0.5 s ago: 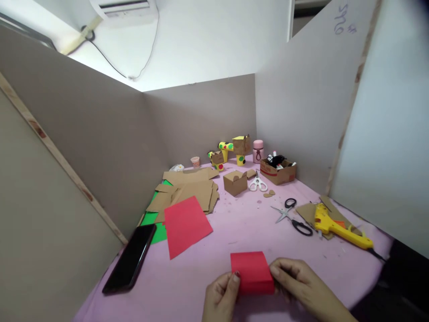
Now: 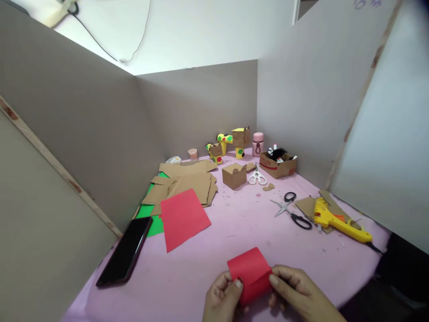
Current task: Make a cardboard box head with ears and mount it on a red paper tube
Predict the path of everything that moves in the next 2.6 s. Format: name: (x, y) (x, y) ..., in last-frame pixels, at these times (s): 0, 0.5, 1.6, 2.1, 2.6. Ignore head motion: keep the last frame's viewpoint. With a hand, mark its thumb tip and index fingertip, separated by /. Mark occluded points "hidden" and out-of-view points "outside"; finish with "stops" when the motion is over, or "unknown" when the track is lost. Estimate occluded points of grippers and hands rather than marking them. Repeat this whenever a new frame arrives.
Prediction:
left hand: (242, 277)/(242, 281) (237, 272)/(241, 271) unknown
right hand: (267, 275)/(266, 295) (269, 280)/(272, 303) (267, 247)/(263, 242) (254, 228)/(254, 240) (266, 260)/(260, 249)

